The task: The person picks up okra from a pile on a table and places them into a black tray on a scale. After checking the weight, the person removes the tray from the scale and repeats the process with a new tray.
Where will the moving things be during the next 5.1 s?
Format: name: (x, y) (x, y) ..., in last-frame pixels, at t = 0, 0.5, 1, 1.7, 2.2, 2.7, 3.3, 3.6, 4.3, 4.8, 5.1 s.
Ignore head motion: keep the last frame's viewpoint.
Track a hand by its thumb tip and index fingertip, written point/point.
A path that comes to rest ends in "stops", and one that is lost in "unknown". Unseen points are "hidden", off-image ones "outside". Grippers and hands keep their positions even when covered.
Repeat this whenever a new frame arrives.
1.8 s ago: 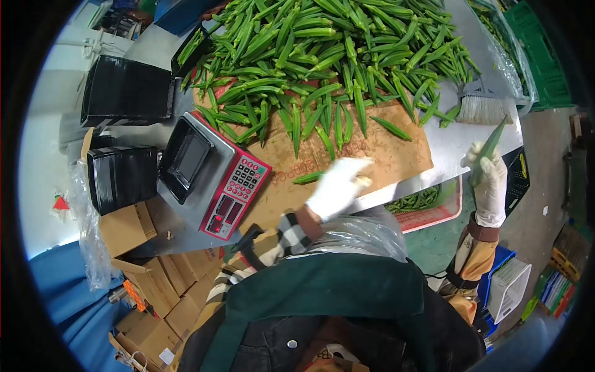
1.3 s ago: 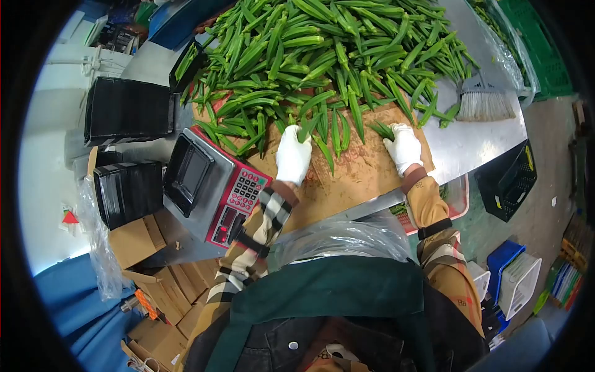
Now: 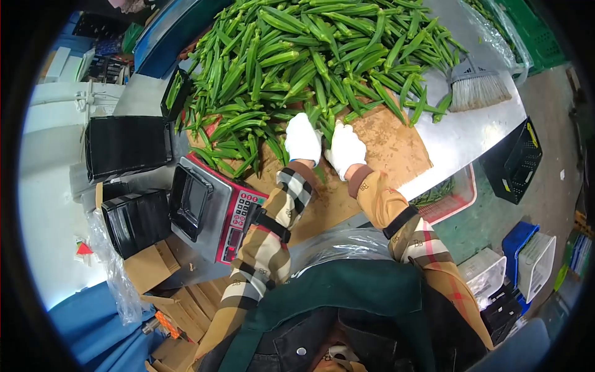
black plastic tray: (189, 202) (189, 202) (189, 202) (189, 202) (189, 202) (189, 202) (189, 202) (189, 202) (174, 144) (180, 80) (180, 80)
bunch of green okra: (330, 130) (429, 111) (403, 121) (249, 200) (163, 225) (156, 234) (156, 234) (156, 234) (171, 149) (179, 76) (179, 76)
green okra pod: hidden hidden hidden hidden hidden (289, 146) (273, 162) (189, 198) hidden hidden hidden
left hand: (316, 129)/(307, 122) (304, 157)/(297, 139) (319, 171)/(315, 163) (232, 186)/(235, 170) (143, 203)/(161, 191) (150, 243)/(156, 232) (164, 246)/(162, 225) (160, 241)/(163, 229) (162, 170)/(171, 167) (171, 102)/(179, 102) (97, 202)/(93, 201)
right hand: (333, 146)/(340, 127) (413, 119)/(421, 113) (393, 127)/(391, 122) (269, 184)/(264, 178) (175, 219)/(187, 204) (288, 156)/(294, 139) (278, 176)/(280, 165) (205, 200)/(187, 190) (293, 180)/(290, 170) stops

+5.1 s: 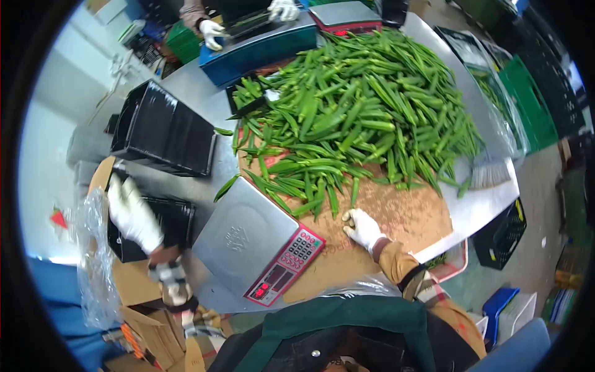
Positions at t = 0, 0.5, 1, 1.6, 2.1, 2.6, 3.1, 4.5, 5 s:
black plastic tray: hidden (111, 210) (231, 224) (233, 230) stops
left hand: (131, 180)/(122, 175) (106, 226)/(105, 221) (246, 253)/(240, 239) (380, 140)/(376, 99) (383, 223)/(389, 197) (359, 241)/(361, 226) (366, 236)/(363, 232) (386, 231)/(380, 223) (368, 233)/(366, 223)
right hand: (345, 229)/(346, 221) (344, 237)/(346, 221) (361, 228)/(360, 215) (399, 133)/(406, 104) (414, 201)/(408, 180) (410, 246)/(411, 225) (419, 244)/(420, 233) (428, 225)/(434, 215) (419, 235)/(424, 227)

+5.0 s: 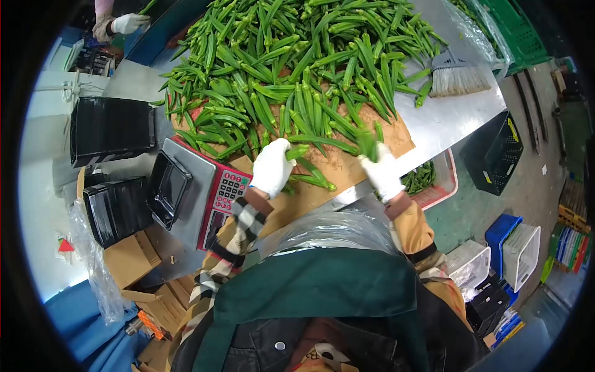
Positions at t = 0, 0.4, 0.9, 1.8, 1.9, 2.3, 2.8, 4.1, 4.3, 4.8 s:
bunch of green okra: (369, 145) (377, 132) (337, 118) (307, 162) (300, 164) (253, 168) (160, 196) stops
left hand: (293, 160)/(287, 150) (315, 153)/(320, 146) (307, 131)/(312, 129) (285, 162)/(293, 160) (271, 162)/(283, 158) (231, 171)/(221, 154) (127, 181)/(148, 174) (146, 214)/(146, 216) (138, 222)/(142, 223) (157, 217)/(160, 222)
right hand: (361, 155)/(369, 144) (373, 143)/(385, 130) (337, 126)/(340, 109) (318, 170)/(313, 159) (312, 174)/(306, 161) (237, 184)/(248, 152) (147, 204)/(149, 195) (348, 169)/(347, 165) (350, 165)/(350, 157) (329, 168)/(328, 153)

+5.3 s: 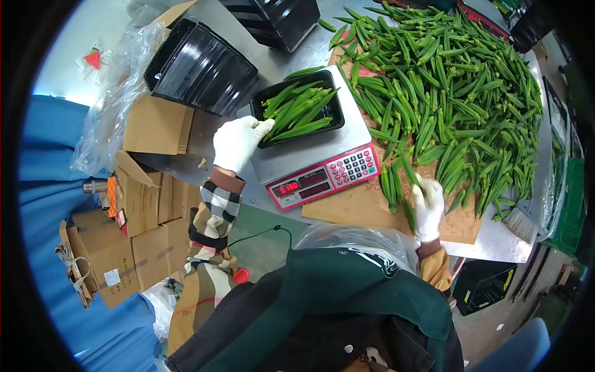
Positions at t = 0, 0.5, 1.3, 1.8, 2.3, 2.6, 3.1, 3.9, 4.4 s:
black plastic tray: (297, 109) (297, 109) (299, 110) (354, 40) (367, 14) stops
black plastic tray: hidden hidden hidden hidden hidden hidden (143, 46) (300, 122) (300, 122)
bunch of green okra: (297, 111) (297, 111) (301, 111) (350, 39) (371, 12) stops
bunch of green okra: hidden hidden hidden hidden hidden hidden (416, 209) (461, 203) (487, 200)
left hand: (272, 123)/(259, 133) (223, 112)/(216, 120) (257, 115)/(251, 115) (330, 60)/(321, 53) (354, 20)/(350, 16) (175, 44)/(168, 50) (138, 63)/(134, 64) (421, 152)/(416, 137) (463, 177)/(460, 144)
right hand: (414, 189)/(418, 178) (325, 129)/(323, 97) (449, 265)/(455, 261) (414, 208)/(420, 215) (412, 207)/(419, 216) (414, 206)/(419, 213) (408, 214)/(415, 208) (451, 205)/(464, 203) (480, 204)/(494, 200)

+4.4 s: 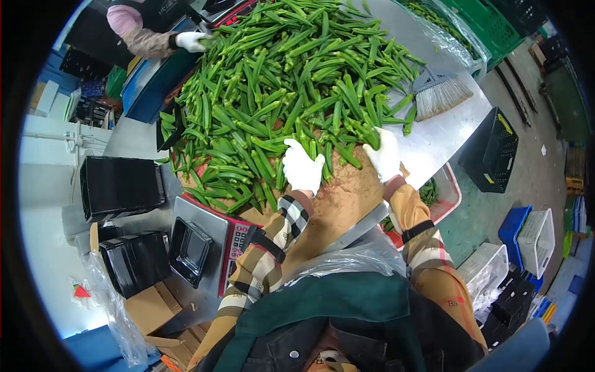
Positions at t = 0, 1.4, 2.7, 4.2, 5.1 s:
black plastic tray: (190, 251) (190, 251) (190, 251) (201, 249) (206, 246)
bunch of green okra: (368, 138) (329, 180) (175, 255) (197, 254) (200, 250)
left hand: (320, 155)/(287, 140) (302, 186)/(299, 175) (149, 241)/(169, 237) (195, 273)/(193, 268) (189, 266)/(194, 267)
right hand: (366, 148)/(375, 129) (338, 202)/(339, 178) (167, 247)/(169, 246) (208, 245)/(190, 228) (322, 210)/(320, 208)

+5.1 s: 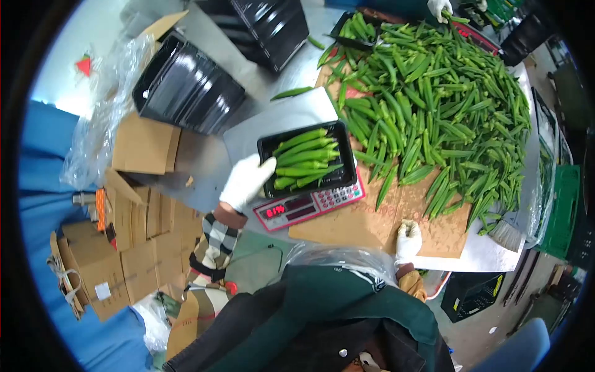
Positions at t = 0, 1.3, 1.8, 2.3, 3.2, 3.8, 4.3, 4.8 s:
black plastic tray: (306, 159) (354, 27) stops
black plastic tray: hidden hidden (236, 96) (272, 151) stops
bunch of green okra: (305, 159) (358, 22) stops
bunch of green okra: hidden hidden hidden (456, 204) (444, 221) (453, 230) (504, 257) (479, 195)
small bunch of green okra: hidden hidden hidden hidden (444, 186) (446, 184) (465, 186) (448, 163)
left hand: (273, 160)/(269, 164) (159, 82)/(158, 81) (217, 127)/(214, 121) (392, 184)/(394, 174) (451, 181)/(450, 184) (450, 192)/(448, 186) (458, 219)/(467, 208) (443, 166)/(452, 158)
right hand: (403, 225)/(404, 223) (403, 225)/(404, 223) (414, 217)/(412, 218) (449, 206)/(463, 205) (436, 234)/(439, 220) (448, 231)/(447, 231) (500, 255)/(498, 250) (472, 202)/(488, 201)

